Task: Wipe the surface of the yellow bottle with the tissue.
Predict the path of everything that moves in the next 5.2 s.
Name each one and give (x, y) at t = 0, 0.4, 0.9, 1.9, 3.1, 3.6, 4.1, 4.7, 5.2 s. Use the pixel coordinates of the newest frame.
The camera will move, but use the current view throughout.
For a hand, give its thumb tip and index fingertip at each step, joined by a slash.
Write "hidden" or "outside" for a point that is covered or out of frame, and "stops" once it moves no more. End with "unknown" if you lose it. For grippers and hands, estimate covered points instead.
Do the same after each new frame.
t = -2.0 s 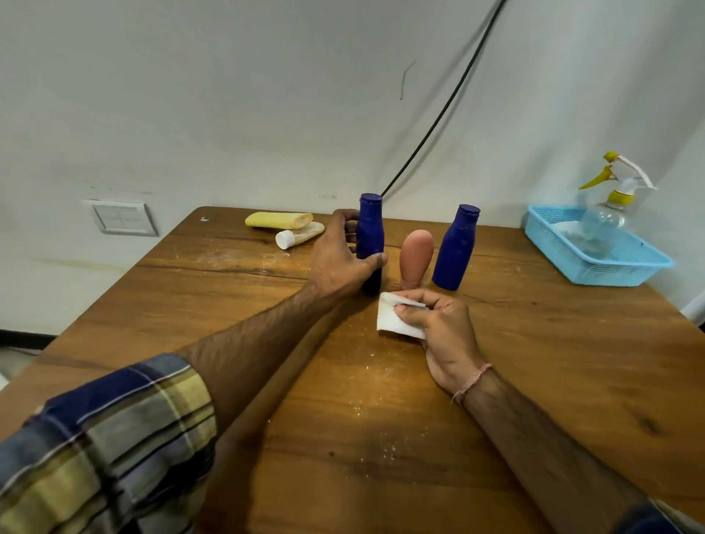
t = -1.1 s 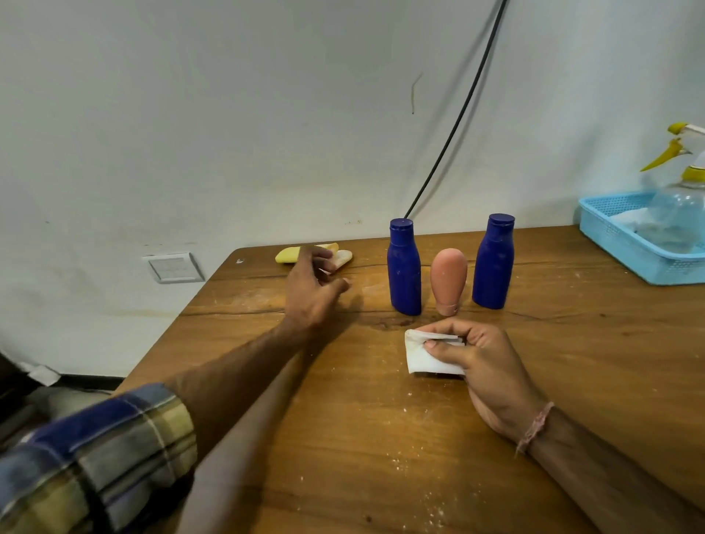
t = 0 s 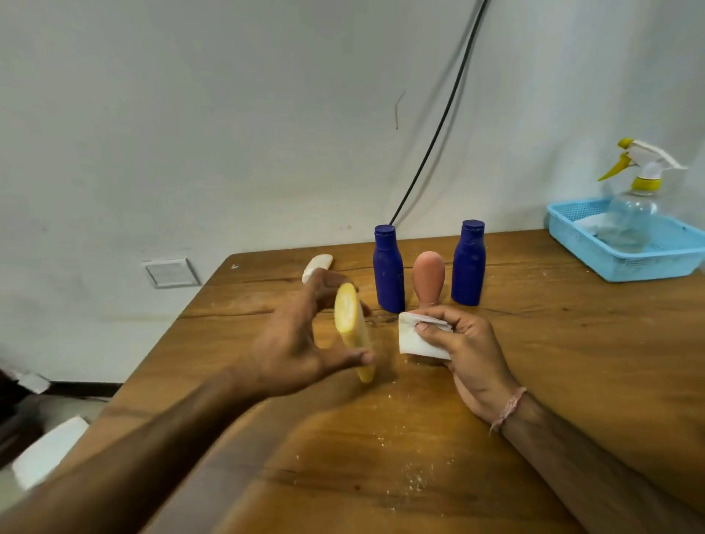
flat yellow bottle: (354, 330) (381, 336) (375, 342) (389, 371) (396, 367) (392, 362) (385, 356) stops
folded white tissue: (422, 336) (419, 312) (409, 345) (383, 349) (397, 334) (415, 367) (430, 395) (383, 340) (412, 359)
left hand: (377, 362)/(359, 294) (408, 363)/(389, 300) (401, 357)/(393, 302) (400, 357)/(385, 296) (397, 358)/(387, 303) (392, 356)/(381, 302) (386, 354)/(368, 298) (390, 358)/(363, 300) (393, 369)/(368, 303)
right hand: (418, 324)/(411, 307) (431, 310)/(419, 289) (424, 328)/(401, 324) (397, 340)/(381, 323) (411, 331)/(396, 312) (420, 357)/(400, 344) (442, 393)/(414, 378) (394, 342)/(375, 318) (425, 359)/(402, 337)

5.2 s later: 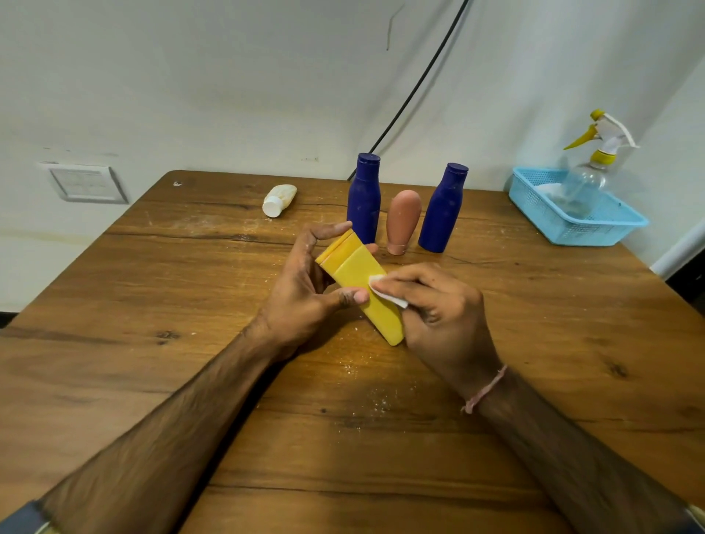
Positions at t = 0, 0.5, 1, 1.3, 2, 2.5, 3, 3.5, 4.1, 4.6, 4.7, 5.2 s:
flat yellow bottle: (363, 285) (367, 284) (380, 298) (374, 296) (369, 297) (360, 292) (352, 282) (350, 280) (350, 284) (324, 262) (316, 250) (332, 201)
folded white tissue: (388, 293) (421, 296) (391, 262) (372, 265) (381, 251) (371, 249) (367, 245) (369, 273) (353, 261) (406, 273) (413, 274) (411, 280)
left hand: (370, 301)/(347, 233) (359, 293)/(344, 231) (367, 294)/(360, 236) (370, 302)/(352, 225) (364, 305)/(357, 229) (351, 300)/(352, 233) (340, 295)/(340, 225) (346, 292)/(344, 223) (352, 290)/(343, 222) (319, 264)/(300, 204) (311, 246)/(291, 191) (335, 197)/(327, 144)
right hand: (401, 294)/(382, 270) (410, 289)/(399, 271) (389, 263)/(385, 237) (377, 271)/(370, 247) (388, 258)/(377, 229) (385, 255)/(372, 227) (373, 247)/(364, 222) (386, 278)/(373, 252) (360, 277)/(345, 247) (406, 268)/(406, 246) (411, 271)/(412, 251) (409, 277)/(409, 259)

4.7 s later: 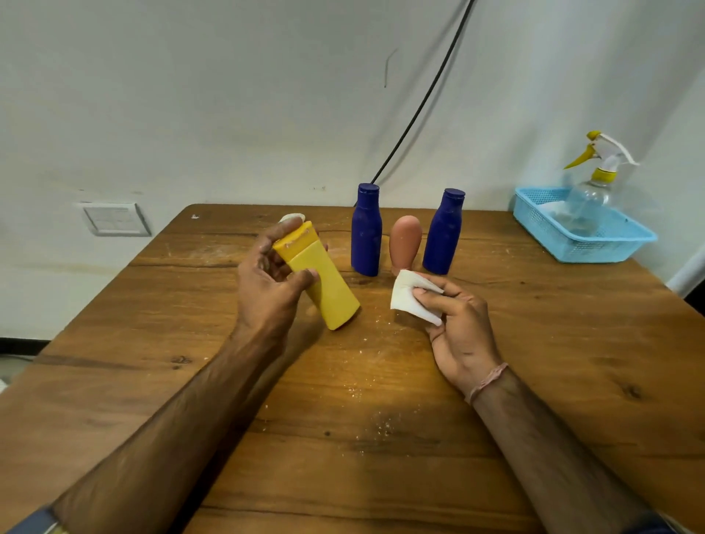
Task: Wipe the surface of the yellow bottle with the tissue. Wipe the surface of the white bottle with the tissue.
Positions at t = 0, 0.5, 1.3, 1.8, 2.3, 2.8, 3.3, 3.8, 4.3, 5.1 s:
flat yellow bottle: (318, 276) (335, 228) stops
small pale bottle with white cap: (292, 218) (292, 218) (292, 218) (266, 266) (335, 331) (367, 318) (371, 331) (382, 328) (382, 333) (376, 332)
folded white tissue: (414, 296) (412, 302) (406, 305) (403, 307) (400, 316) (431, 302) (385, 330) (401, 311) (385, 319) (392, 334)
left hand: (314, 273)/(294, 221) (338, 224)/(329, 176) (301, 239)/(258, 226) (260, 273)/(234, 256) (321, 310)/(312, 287) (344, 324)/(338, 290) (357, 352)/(349, 323) (361, 350)/(353, 329) (359, 354)/(355, 332) (369, 344)/(359, 317)
right hand: (412, 293)/(412, 274) (410, 299)/(409, 281) (403, 300)/(399, 282) (397, 303)/(393, 285) (394, 312)/(390, 294) (412, 298)/(412, 276) (398, 337)/(376, 322) (418, 320)/(392, 301) (417, 323)/(389, 305) (409, 334)/(380, 322)

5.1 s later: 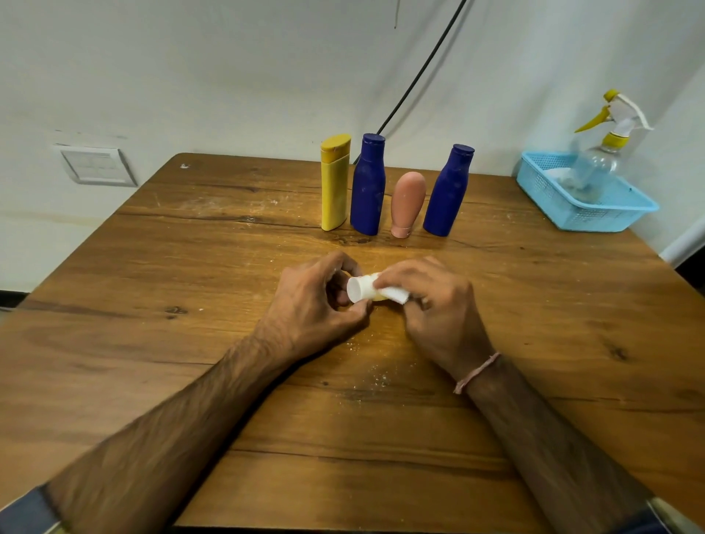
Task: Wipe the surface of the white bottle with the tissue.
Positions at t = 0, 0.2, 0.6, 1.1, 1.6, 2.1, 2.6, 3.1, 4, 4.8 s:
small pale bottle with white cap: (377, 288) (385, 285) (381, 282) (381, 279) (374, 279) (379, 280) (383, 280) (377, 285) (378, 280) (364, 280)
folded white tissue: (392, 292) (411, 279) (407, 281) (405, 271) (388, 276) (387, 272) (398, 267) (381, 283) (404, 279) (381, 282)
left hand: (369, 301)/(360, 273) (368, 301)/(360, 273) (367, 294)/(355, 271) (368, 290)/(355, 269) (359, 276)/(349, 264) (370, 293)/(355, 271) (372, 289)/(358, 269) (366, 284)/(358, 278) (366, 280)/(354, 282) (361, 269)/(349, 296)
right hand: (409, 293)/(381, 280) (425, 284)/(399, 267) (417, 288)/(390, 272) (422, 280)/(396, 260) (412, 281)/(386, 259) (410, 279)/(384, 258) (411, 278)/(384, 256) (404, 288)/(374, 270) (404, 288)/(390, 259) (385, 279)/(383, 259)

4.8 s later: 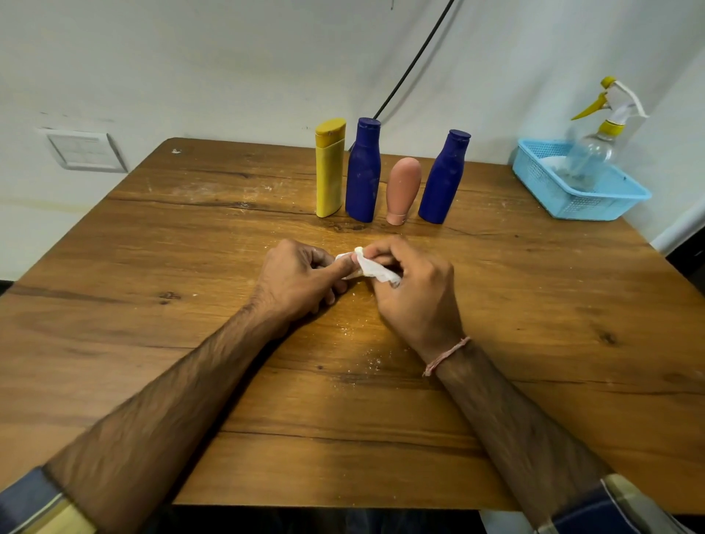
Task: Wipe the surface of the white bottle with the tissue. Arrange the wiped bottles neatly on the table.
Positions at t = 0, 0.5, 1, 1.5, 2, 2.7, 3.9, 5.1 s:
small pale bottle with white cap: (359, 266) (371, 256) (365, 252) (339, 231) (321, 240) (311, 243) stops
folded white tissue: (377, 269) (412, 244) (395, 258) (435, 268) (454, 281) (533, 249) hidden hidden
left hand: (356, 256)/(344, 283) (351, 242)/(345, 271) (346, 237)/(342, 264) (321, 253)/(309, 248) (313, 266)/(289, 246) (525, 242)/(510, 241) (585, 181)/(566, 182) (330, 195)/(294, 163)
right hand: (380, 266)/(379, 245) (403, 243)/(411, 223) (382, 254)/(387, 234) (435, 259)/(428, 238) (448, 279)/(443, 253) (538, 250)/(535, 232) (591, 187)/(593, 186) (431, 210)/(467, 180)

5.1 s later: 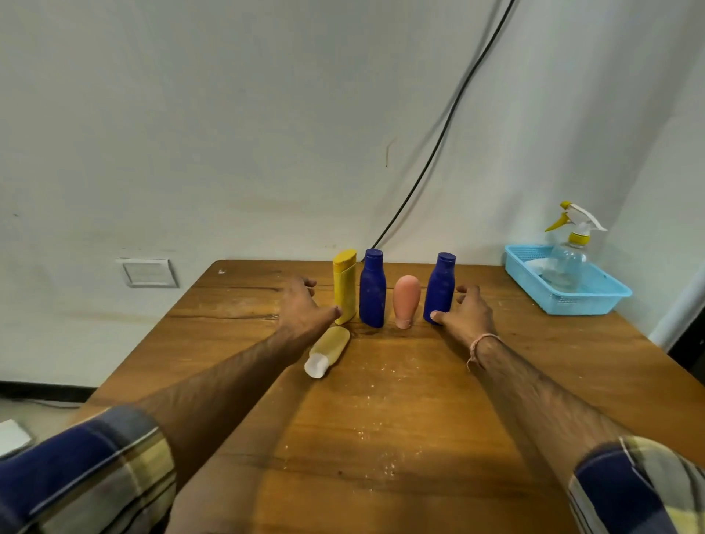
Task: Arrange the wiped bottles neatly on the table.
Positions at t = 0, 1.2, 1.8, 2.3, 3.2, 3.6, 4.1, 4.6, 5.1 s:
blue bottle: (372, 290) (372, 290) (372, 290) (372, 290) (372, 290) (373, 288) (396, 229) (389, 244) (391, 245)
blue bottle: (439, 288) (383, 239) (373, 238) (370, 239) stops
flat yellow bottle: (345, 286) (345, 286) (335, 271) (348, 245) stops
left hand: (343, 309)/(314, 284) (330, 303)/(337, 283) (344, 288)/(331, 270) (354, 262)/(342, 242) (350, 267)/(341, 243) (352, 270)/(343, 247) stops
right hand: (429, 315)/(458, 288) (377, 266)/(388, 251) (371, 267)/(377, 254) (370, 264)/(374, 255) (398, 257)/(402, 242) (359, 286)/(378, 266) (391, 229)/(403, 219) (385, 240)/(396, 228) (386, 243)/(397, 233)

